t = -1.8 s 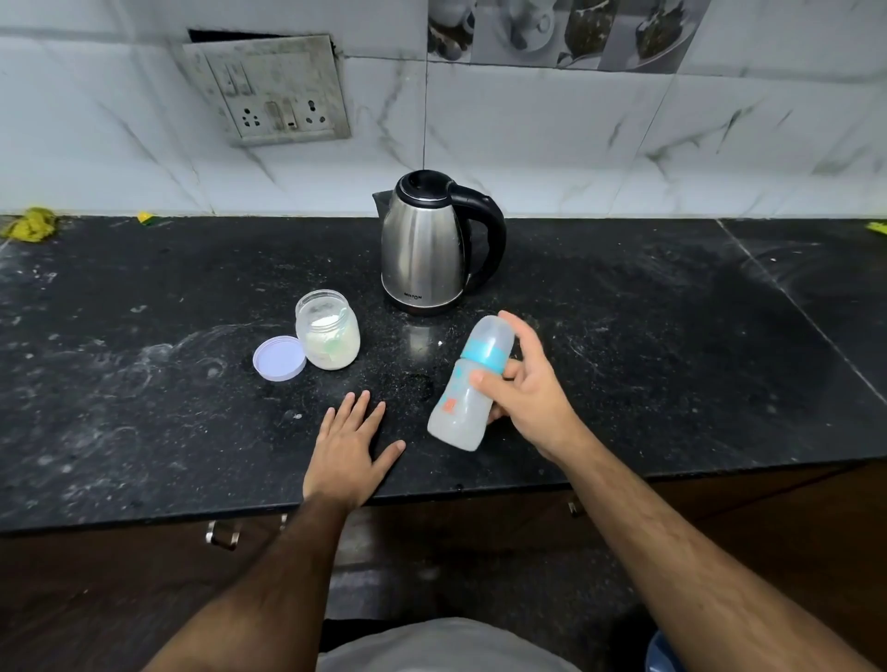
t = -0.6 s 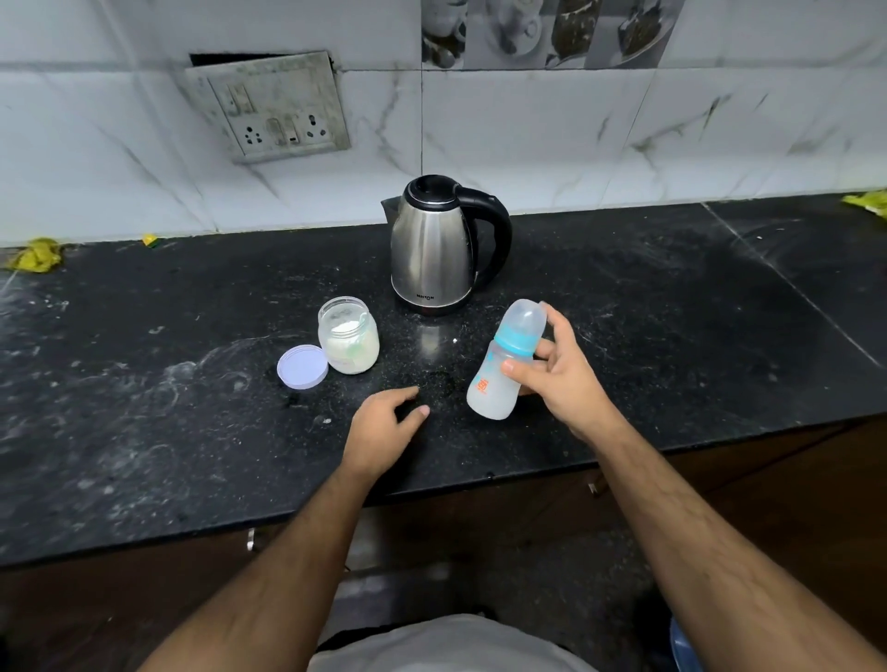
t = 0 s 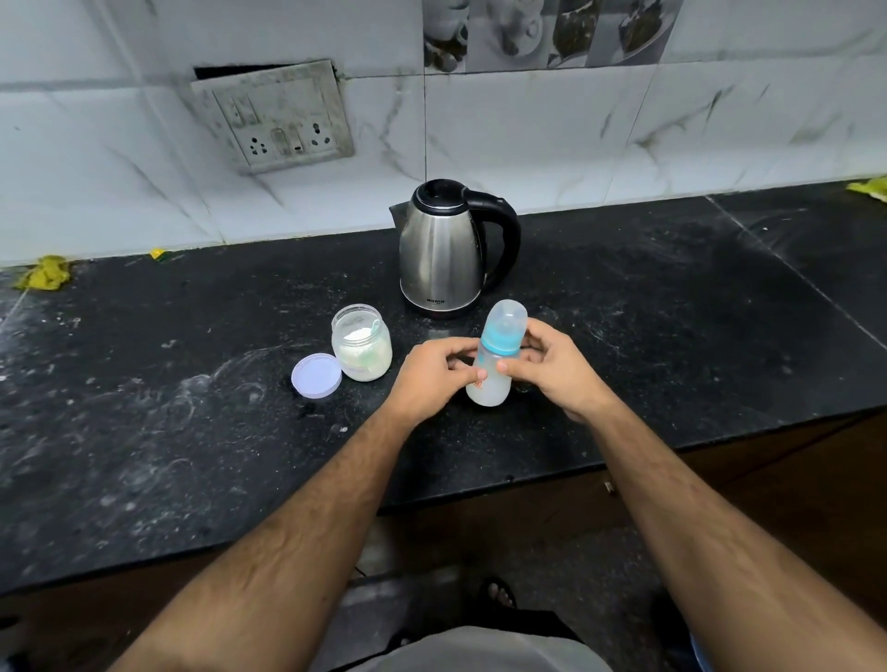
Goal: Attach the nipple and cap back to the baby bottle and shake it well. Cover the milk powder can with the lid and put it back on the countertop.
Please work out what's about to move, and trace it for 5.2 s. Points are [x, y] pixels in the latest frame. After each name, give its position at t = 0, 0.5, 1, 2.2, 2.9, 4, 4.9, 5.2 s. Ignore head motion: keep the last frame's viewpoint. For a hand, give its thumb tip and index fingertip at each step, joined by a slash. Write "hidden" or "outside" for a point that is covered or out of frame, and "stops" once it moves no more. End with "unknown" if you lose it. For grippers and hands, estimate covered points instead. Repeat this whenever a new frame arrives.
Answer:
baby bottle with turquoise collar: [496, 355] [506, 314] [497, 303] [487, 302] stops
clear milk powder jar: [362, 344] [362, 344] [362, 344] [362, 344] [361, 343] [396, 306] [397, 292] [396, 293]
round lavender lid: [316, 376] [316, 376] [316, 376] [316, 376] [324, 372] [364, 249] [385, 247] [383, 247]
left hand: [483, 377]/[488, 343] [495, 339]/[496, 315] [487, 324]/[481, 307] [370, 391]/[370, 380] [336, 393]/[319, 338] [367, 254]/[352, 236] [380, 257]/[377, 243] [369, 224]/[390, 242]
right hand: [497, 371]/[497, 328] [512, 337]/[504, 299] [504, 321]/[490, 289] [426, 363]/[425, 345] [357, 377]/[368, 320] [395, 321]/[395, 295] [398, 301]/[394, 281] [395, 304]/[393, 285]

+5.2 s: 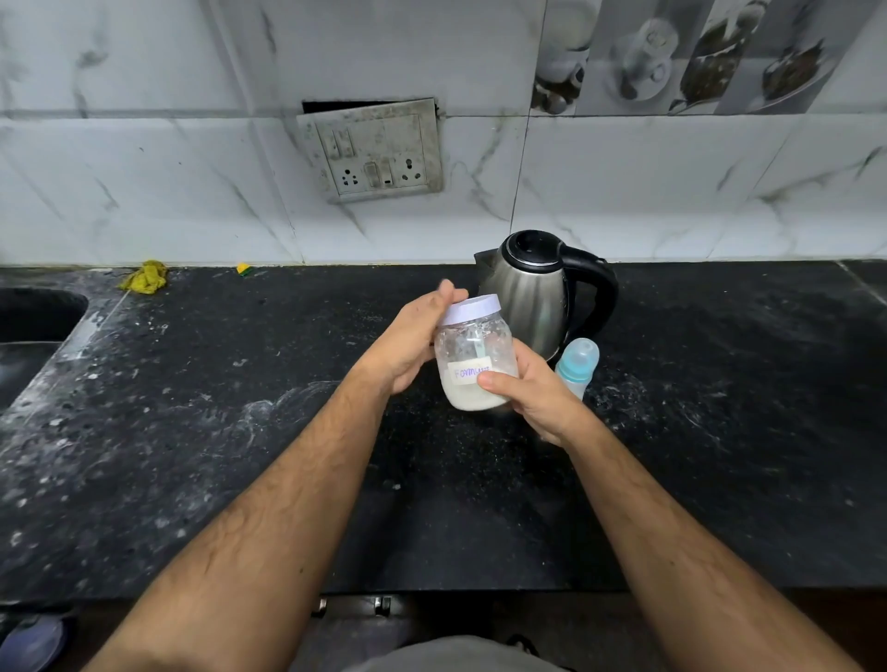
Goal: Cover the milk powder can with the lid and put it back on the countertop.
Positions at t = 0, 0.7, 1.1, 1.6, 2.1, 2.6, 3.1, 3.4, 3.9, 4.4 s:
clear milk powder jar: [475, 359] [478, 363] [473, 374] [467, 372] [465, 377] [467, 381] [479, 372] [466, 378] [474, 371] [475, 384]
round lavender lid: [468, 309] [474, 311] [465, 319] [465, 314] [464, 321] [467, 320] [475, 318] [466, 326] [471, 321] [471, 334]
left hand: [458, 285]/[474, 300] [449, 310]/[455, 299] [489, 326]/[483, 321] [489, 319]/[479, 306] [476, 333]/[480, 311] [475, 325]/[489, 315] [452, 323]/[444, 300] [481, 313]/[465, 290] [488, 316]/[467, 296] [490, 336]/[472, 305]
right hand: [475, 376]/[472, 346] [477, 382]/[473, 343] [466, 393]/[468, 352] [448, 403]/[461, 345] [455, 403]/[452, 357] [459, 404]/[446, 360] [469, 401]/[469, 345] [453, 404]/[459, 348] [455, 402]/[473, 347] [459, 416]/[469, 361]

